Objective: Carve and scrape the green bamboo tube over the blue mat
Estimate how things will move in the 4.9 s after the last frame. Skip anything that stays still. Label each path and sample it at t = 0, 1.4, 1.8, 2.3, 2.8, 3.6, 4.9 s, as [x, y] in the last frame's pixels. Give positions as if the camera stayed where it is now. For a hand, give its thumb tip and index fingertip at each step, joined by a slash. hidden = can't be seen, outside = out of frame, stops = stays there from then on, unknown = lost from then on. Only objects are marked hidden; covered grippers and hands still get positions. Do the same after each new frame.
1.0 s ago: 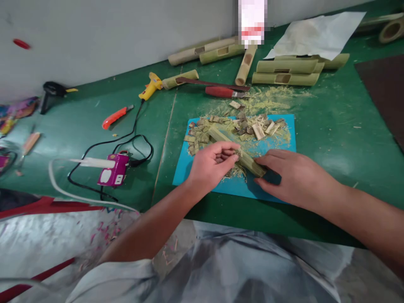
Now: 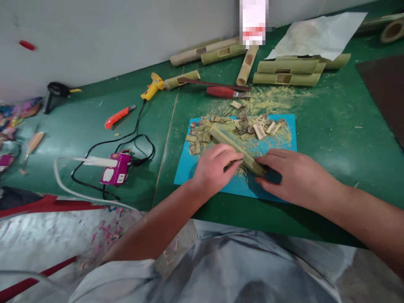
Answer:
left hand: [240, 159]/[243, 157] [247, 167]/[246, 168] [248, 169]/[247, 169] [218, 144]/[221, 142] [226, 147]/[227, 147] [229, 149]/[229, 151] [232, 152]/[232, 154]

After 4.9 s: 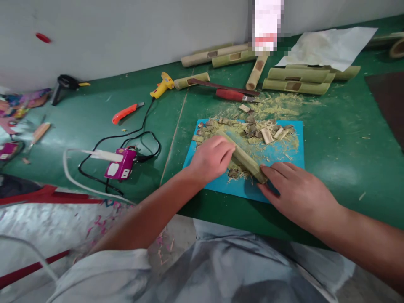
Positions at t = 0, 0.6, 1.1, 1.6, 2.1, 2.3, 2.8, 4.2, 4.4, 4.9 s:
left hand: [238, 156]/[238, 157] [237, 157]/[238, 156] [237, 157]/[237, 157] [237, 156]/[236, 157] [235, 156]/[237, 155] [231, 151]/[232, 150] [238, 158]/[240, 154] [238, 154]/[239, 154] [236, 153]/[237, 154] [229, 146]/[231, 147]
right hand: [262, 182]/[262, 176] [261, 182]/[262, 176] [260, 182]/[263, 177] [260, 182]/[263, 177] [258, 183]/[261, 175] [263, 176]/[264, 173] [263, 173]/[263, 172] [261, 174]/[263, 173] stops

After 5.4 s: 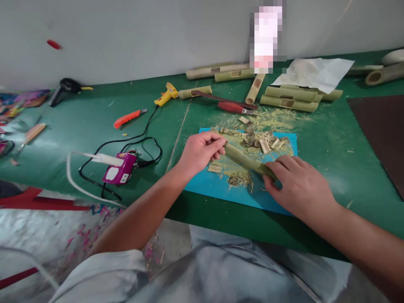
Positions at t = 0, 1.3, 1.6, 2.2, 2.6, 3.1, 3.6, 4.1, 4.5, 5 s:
green bamboo tube: [247, 162] [255, 161] [245, 152] stops
long sandpaper strip: [223, 99] [228, 97] [218, 80] [243, 142] [239, 148] [240, 161] [240, 163] stops
left hand: [224, 140]/[225, 145] [233, 102]/[229, 104] [227, 81]/[230, 82] [251, 142]/[269, 129] [261, 161]/[268, 139] [270, 172]/[274, 152] [275, 178]/[277, 155] [269, 164]/[266, 171] [267, 165]/[263, 172] [267, 170]/[266, 172]
right hand: [266, 175]/[268, 171] [265, 176]/[261, 167] [268, 174]/[264, 157] [309, 139]/[278, 146] [296, 150]/[280, 162] [279, 161]/[282, 170] [276, 166]/[286, 173] [265, 174]/[274, 181] [271, 171]/[275, 172] [274, 172]/[278, 177]

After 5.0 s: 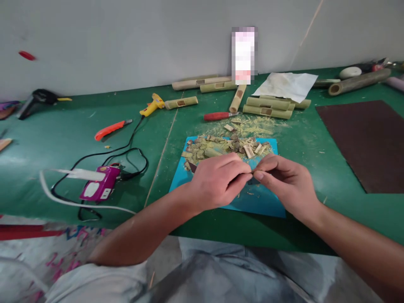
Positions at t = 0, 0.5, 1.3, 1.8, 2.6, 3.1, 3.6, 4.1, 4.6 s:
long sandpaper strip: [223, 171] [225, 172] [225, 173] [224, 171] [223, 171] [221, 172] [224, 174] [221, 170] [180, 85]
left hand: [249, 174]/[249, 177] [247, 178]/[248, 178] [248, 181]/[249, 180] [245, 177]/[247, 175] [244, 172]/[244, 169] [252, 177]/[246, 172] [248, 177]/[240, 175] [246, 172]/[233, 177] [195, 79]/[185, 87]
right hand: [255, 175]/[260, 180] [254, 181]/[261, 186] [260, 183]/[258, 185] [256, 180]/[259, 183] [254, 177]/[257, 172] [250, 179]/[252, 163] [263, 169]/[257, 165] [272, 153]/[274, 163] [272, 153]/[268, 161]

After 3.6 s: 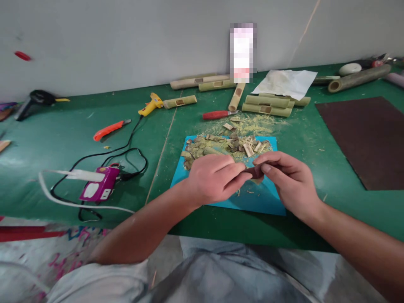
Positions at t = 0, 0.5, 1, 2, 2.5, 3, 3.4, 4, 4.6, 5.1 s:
green bamboo tube: [227, 157] [227, 157] [227, 157] [227, 157] [233, 165] stops
long sandpaper strip: [224, 173] [221, 169] [178, 83] [184, 117] stops
small brown sandpaper piece: hidden [276, 151] [270, 153] [245, 177] [199, 149] [203, 154] [202, 148] [206, 150] [207, 150] [211, 156]
left hand: [249, 175]/[240, 173] [246, 170]/[233, 176] [193, 77]/[184, 85] [239, 185]/[236, 172] [205, 150]/[209, 147] [210, 155]/[211, 147] [204, 149]/[207, 143] [207, 150]/[210, 147] [206, 148]/[210, 146] [212, 152]/[213, 148]
right hand: [263, 167]/[257, 163] [272, 151]/[274, 161] [272, 151]/[268, 159] [249, 181]/[254, 178] [249, 177]/[249, 168] [248, 177]/[247, 168] [247, 176]/[247, 167] [247, 176]/[246, 168] [247, 176]/[245, 168] [245, 175]/[242, 166]

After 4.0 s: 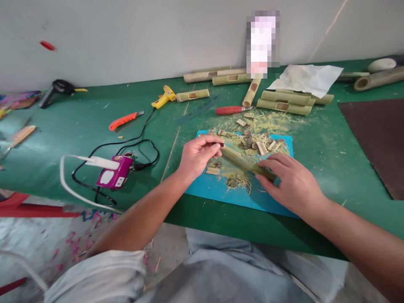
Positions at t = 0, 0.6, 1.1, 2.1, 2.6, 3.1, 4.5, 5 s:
small brown sandpaper piece: [220, 146] [221, 146] [224, 152] [249, 174] [253, 176] stops
left hand: [220, 145]/[223, 143] [220, 143]/[223, 142] [226, 148]/[227, 144] [250, 179]/[254, 172] [251, 180]/[252, 176] [251, 182]/[251, 177] [250, 178]/[245, 179] [250, 177]/[246, 180]
right hand: [260, 174]/[259, 166] [260, 175]/[258, 167] [259, 174]/[256, 164] [258, 180]/[254, 173] [257, 183]/[253, 179] [256, 182]/[253, 177] [256, 181]/[254, 185] [255, 180]/[255, 186]

